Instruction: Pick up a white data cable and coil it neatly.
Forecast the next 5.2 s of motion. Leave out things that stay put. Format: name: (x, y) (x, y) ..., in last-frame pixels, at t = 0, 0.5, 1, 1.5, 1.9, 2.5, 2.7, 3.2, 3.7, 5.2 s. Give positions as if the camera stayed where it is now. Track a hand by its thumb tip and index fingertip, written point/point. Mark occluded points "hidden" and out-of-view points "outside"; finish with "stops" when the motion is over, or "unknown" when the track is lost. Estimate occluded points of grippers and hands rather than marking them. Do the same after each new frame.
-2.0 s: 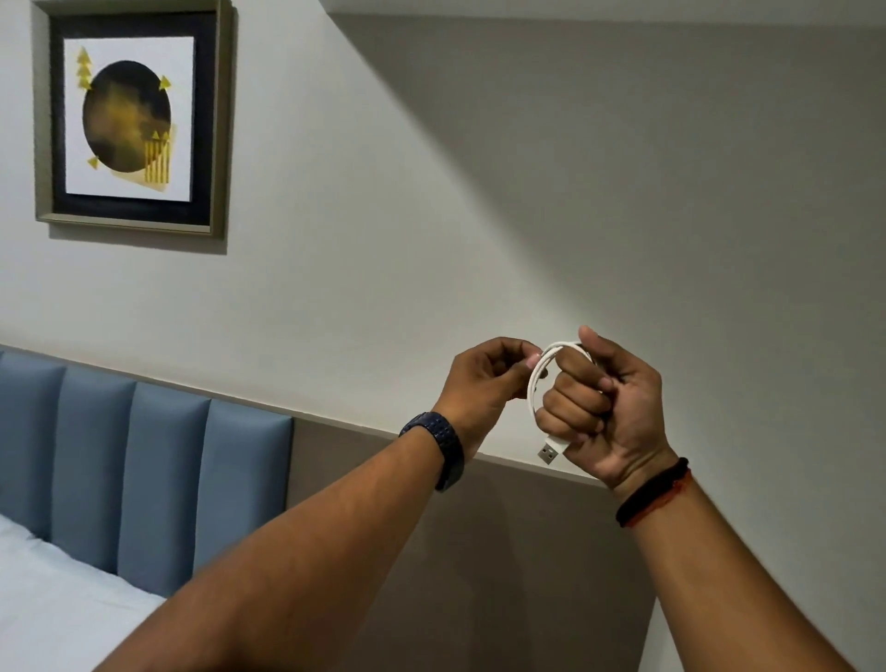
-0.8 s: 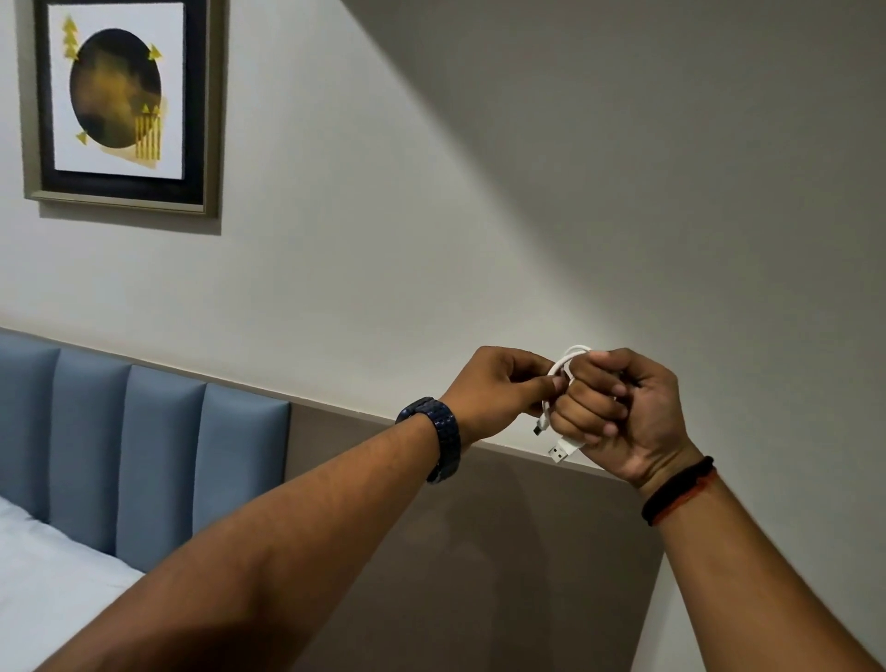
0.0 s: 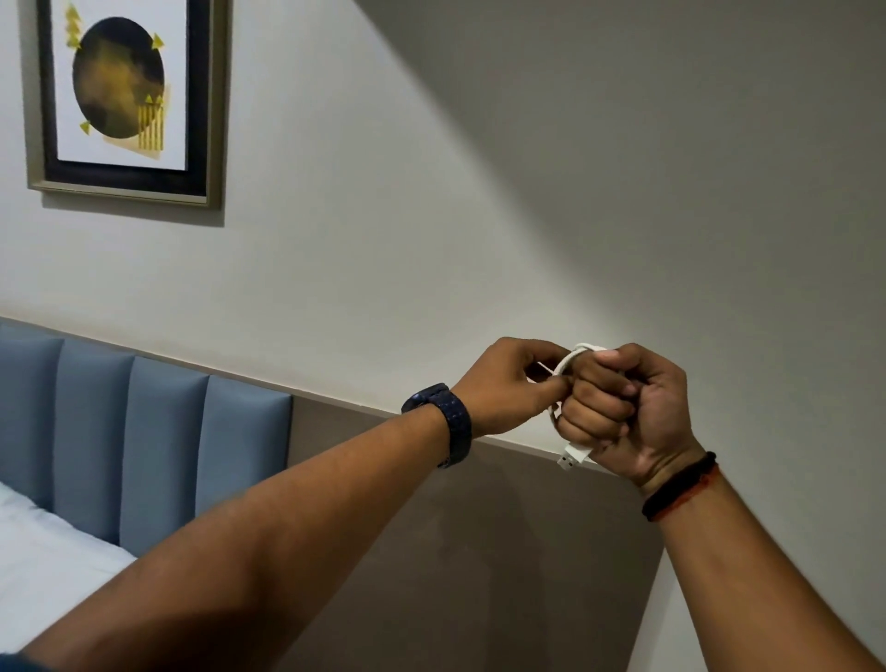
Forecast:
white data cable: (570, 381) (574, 394) (568, 388) (571, 387) (573, 387) (567, 384) (570, 379) (543, 382) (543, 396) (561, 384)
left hand: (562, 376)/(579, 364) (569, 380)/(567, 382) (552, 368)/(565, 372) (549, 402)/(573, 358) (555, 392)/(582, 361) (557, 352)/(555, 349) (550, 343)/(547, 342) (516, 361)/(493, 369) (520, 381)/(516, 383) (548, 374)/(550, 377)
right hand: (582, 359)/(617, 387) (589, 374)/(623, 406) (591, 364)/(565, 394) (597, 356)/(568, 381) (599, 357)/(578, 389) (592, 355)/(578, 389) (591, 346)/(578, 382) (563, 350)/(546, 382) (562, 366)/(545, 395) (587, 391)/(584, 377)

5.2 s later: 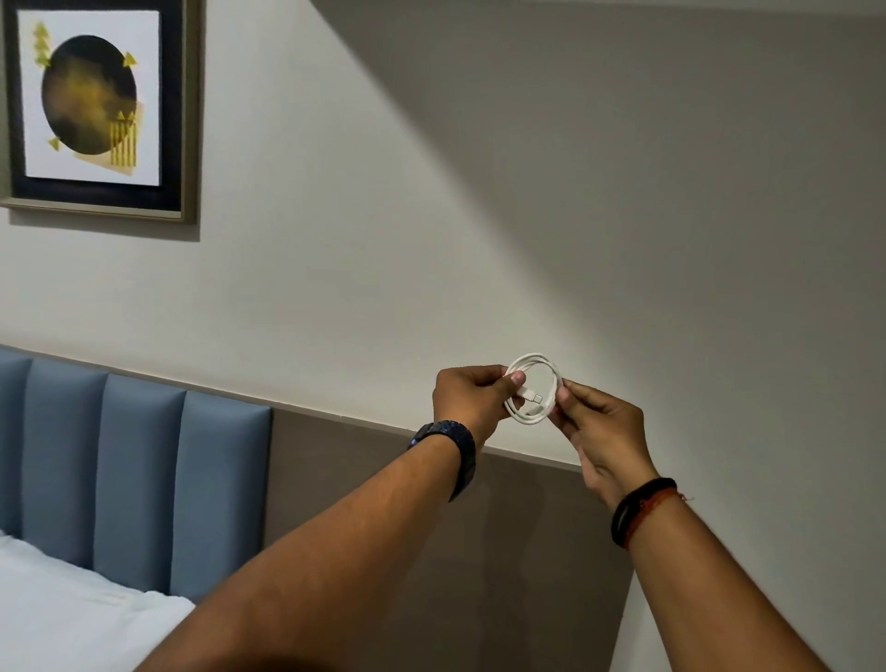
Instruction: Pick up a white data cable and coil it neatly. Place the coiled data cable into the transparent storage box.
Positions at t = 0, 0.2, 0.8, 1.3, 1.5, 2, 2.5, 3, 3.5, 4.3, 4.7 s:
white data cable: (532, 388) (534, 393) (535, 407) (530, 420) (526, 425) (516, 418) (517, 415) (533, 454) outside outside outside
left hand: (518, 378)/(520, 382) (522, 378)/(520, 377) (520, 395)/(512, 382) (508, 410)/(508, 400) (506, 414)/(502, 400) (500, 401)/(503, 399) (503, 404)/(496, 401) (524, 448)/(510, 441) outside outside outside
right hand: (556, 393)/(553, 380) (553, 396)/(549, 388) (556, 400)/(546, 390) (549, 412)/(526, 399) (524, 448)/(519, 419) (546, 442)/(532, 411) (548, 425)/(549, 408) (535, 461)/(542, 448) outside outside outside

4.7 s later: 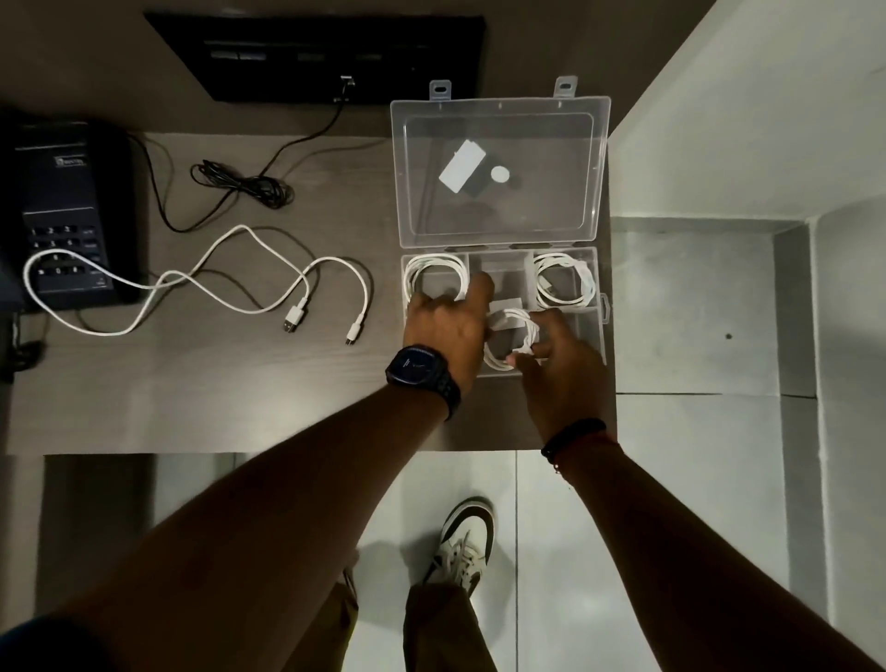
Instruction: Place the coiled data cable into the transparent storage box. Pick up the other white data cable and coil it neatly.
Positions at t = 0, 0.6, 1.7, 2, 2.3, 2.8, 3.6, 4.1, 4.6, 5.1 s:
white data cable: (509, 339) (501, 343) (501, 341) (501, 342) (502, 346) (492, 344) (492, 344) hidden hidden hidden
white data cable: (194, 278) (194, 278) (194, 278) (194, 278) (194, 278) (194, 278) (243, 265) hidden hidden hidden
left hand: (489, 314)/(486, 298) (473, 343)/(475, 327) (497, 359)/(493, 323) (500, 359)/(493, 320) (500, 360)/(494, 322) (291, 328)/(290, 315) (232, 304)/(229, 239) unknown
right hand: (513, 345)/(524, 313) (523, 339)/(530, 303) (507, 342)/(509, 331) (528, 337)/(533, 326) (521, 362)/(530, 332) (360, 320)/(380, 322) (294, 274)/(280, 278) unknown

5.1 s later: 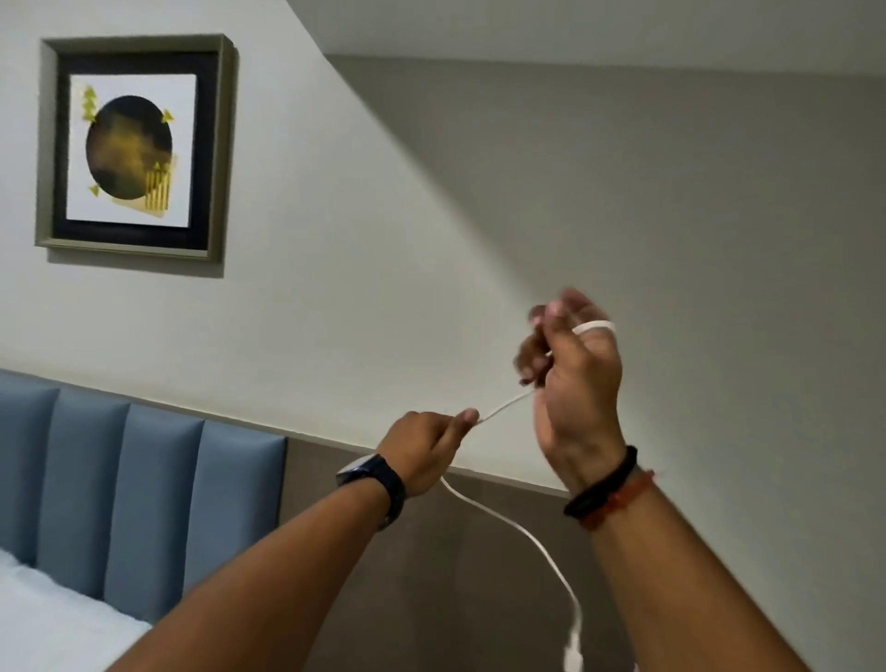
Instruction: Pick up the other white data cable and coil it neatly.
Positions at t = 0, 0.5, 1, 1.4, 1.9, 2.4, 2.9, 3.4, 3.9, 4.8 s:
white data cable: (501, 407) (467, 410) (542, 383) (506, 416) (536, 342) (545, 399) (551, 368) (562, 370) (565, 380) (543, 391)
left hand: (475, 408)/(441, 456) (447, 392)/(445, 394) (485, 413)/(454, 440) (482, 386)/(440, 406) (522, 368)/(504, 401) (502, 388)/(494, 409) (513, 367)/(527, 372) (534, 383)/(548, 369) (548, 389)/(550, 393) (521, 378)/(513, 358)
right hand: (552, 305)/(555, 305) (490, 398)/(531, 465) (623, 281)/(630, 284) (514, 359)/(526, 438) (566, 276)/(562, 334) (512, 379)/(538, 438) (561, 327)/(598, 383) (574, 335)/(608, 386) (573, 352)/(607, 401) (560, 356)/(547, 388)

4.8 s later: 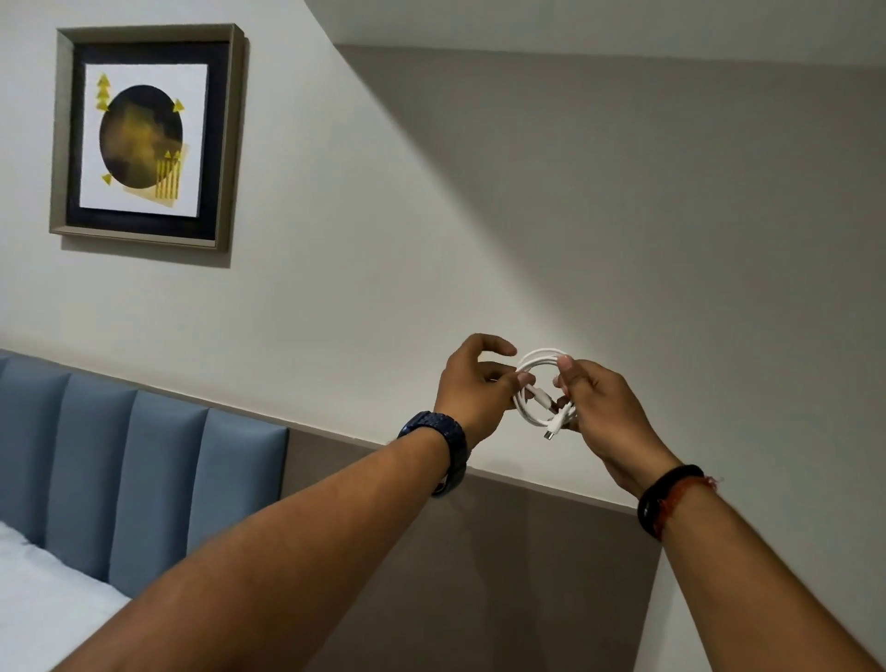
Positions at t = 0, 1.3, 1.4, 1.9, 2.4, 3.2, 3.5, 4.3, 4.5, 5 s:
white data cable: (544, 388) (536, 398) (537, 398) (548, 400) (540, 404) (548, 405) (560, 406) (582, 409) (575, 409) (552, 429)
left hand: (521, 374)/(513, 353) (494, 376)/(481, 380) (503, 382)/(486, 384) (538, 392)/(527, 389) (516, 380)/(509, 380) (532, 393)/(525, 394) (543, 393)/(535, 393) (563, 413)/(556, 409) (559, 414)/(548, 409) (535, 412)/(526, 406)
right hand: (562, 353)/(548, 385) (561, 361)/(551, 399) (558, 361)/(549, 401) (566, 369)/(555, 405) (553, 439)/(561, 403) (567, 425)/(560, 414) (571, 417)/(579, 396) (591, 404)/(607, 378) (586, 410)/(592, 386) (553, 462)/(550, 427)

